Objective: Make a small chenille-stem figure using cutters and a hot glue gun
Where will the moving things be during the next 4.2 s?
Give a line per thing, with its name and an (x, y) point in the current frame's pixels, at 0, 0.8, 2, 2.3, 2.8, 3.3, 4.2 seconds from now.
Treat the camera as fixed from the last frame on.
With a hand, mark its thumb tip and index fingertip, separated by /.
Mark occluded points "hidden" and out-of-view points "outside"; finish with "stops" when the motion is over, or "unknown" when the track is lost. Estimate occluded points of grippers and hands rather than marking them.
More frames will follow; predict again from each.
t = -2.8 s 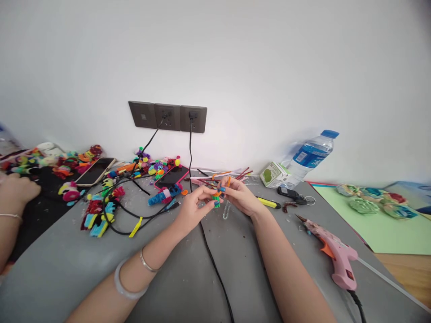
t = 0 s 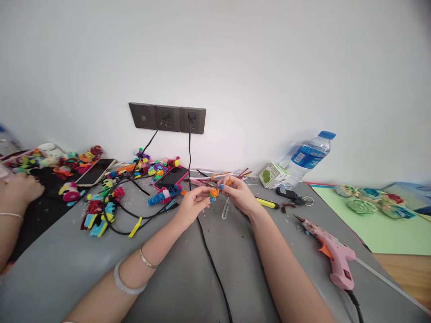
pink hot glue gun: (334, 249) (334, 249) (334, 249) (334, 249) (332, 246) (307, 240) (255, 226)
small green chenille figure: (211, 197) (211, 194) (213, 195) (209, 193) (209, 192) (205, 190) (215, 200)
orange chenille stem: (216, 190) (216, 189) (209, 215) stops
left hand: (215, 198)/(215, 192) (212, 195)/(209, 191) (211, 196)/(204, 196) (211, 200)/(208, 189) (211, 194)/(212, 190) (209, 192)/(205, 192) (214, 203)/(218, 198)
right hand: (219, 185)/(224, 186) (219, 187)/(225, 188) (227, 182)/(227, 186) (276, 206)/(272, 209) (326, 260)/(341, 282) unknown

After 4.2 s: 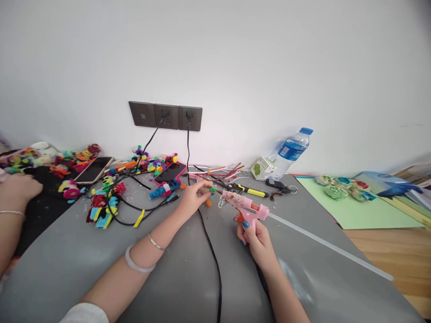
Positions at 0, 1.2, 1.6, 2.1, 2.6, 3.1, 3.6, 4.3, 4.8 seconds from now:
pink hot glue gun: (248, 210) (245, 210) (245, 210) (243, 210) (245, 210) (243, 210) (244, 210) (314, 219) (314, 225)
right hand: (244, 220)/(234, 223) (239, 220)/(239, 233) (239, 221)/(242, 238) (236, 223)/(240, 236) (237, 222)/(242, 236) (236, 223)/(241, 236) (237, 222)/(242, 237) (292, 221)/(291, 223) unknown

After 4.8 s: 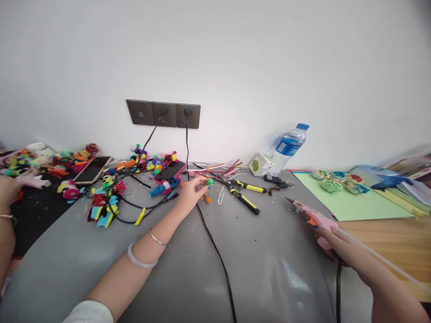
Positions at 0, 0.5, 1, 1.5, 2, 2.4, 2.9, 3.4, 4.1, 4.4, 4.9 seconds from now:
small green chenille figure: (210, 182) (210, 181) (210, 182) (209, 181) (208, 179) (209, 180) (212, 184) (216, 188) (217, 188) (217, 187) (212, 183)
orange chenille stem: (208, 199) (208, 199) (208, 199) (208, 196) (208, 202) (239, 184) (231, 177) (224, 177) (220, 178) (219, 178) (215, 181)

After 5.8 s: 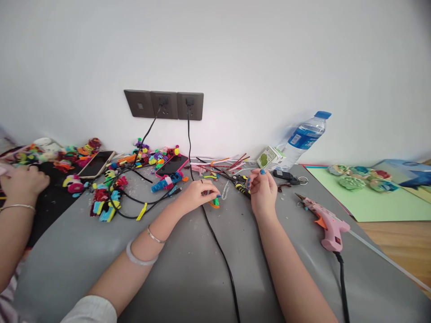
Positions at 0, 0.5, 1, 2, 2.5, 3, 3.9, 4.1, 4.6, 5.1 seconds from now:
small green chenille figure: (216, 202) (217, 204) (212, 211) (213, 200) (214, 195) (214, 184) (210, 191) stops
orange chenille stem: (213, 205) (215, 208) (209, 212) (211, 202) (212, 198) (218, 175) (217, 189) stops
left hand: (218, 194)/(219, 197) (218, 199)/(219, 199) (216, 206)/(217, 208) (215, 209)/(218, 214) (213, 191)/(216, 191) (208, 183)/(214, 181) (210, 194)/(219, 184) (211, 195)/(217, 185) (210, 195)/(213, 188) (209, 197)/(212, 188)
right hand: (260, 170)/(253, 174) (255, 172)/(248, 175) (254, 171)/(249, 175) (254, 172)/(248, 176) (254, 172)/(249, 175) (255, 171)/(249, 175) (254, 171)/(248, 175) (254, 171)/(248, 175) (225, 187)/(220, 183) (224, 192)/(215, 188)

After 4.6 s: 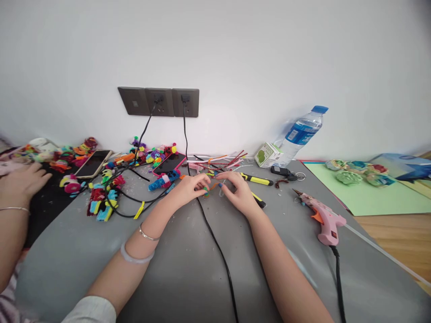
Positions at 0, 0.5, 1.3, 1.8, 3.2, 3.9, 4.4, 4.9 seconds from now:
small green chenille figure: (207, 189) (207, 190) (208, 192) (209, 193) (211, 193) (213, 195) stops
left hand: (207, 192)/(210, 186) (207, 194)/(209, 186) (207, 192)/(208, 188) (206, 195)/(210, 196) (211, 197)/(215, 192) (211, 195)/(215, 197) stops
right hand: (222, 184)/(217, 180) (221, 189)/(212, 185) (223, 185)/(217, 185) (223, 185)/(218, 185) (226, 189)/(219, 189) stops

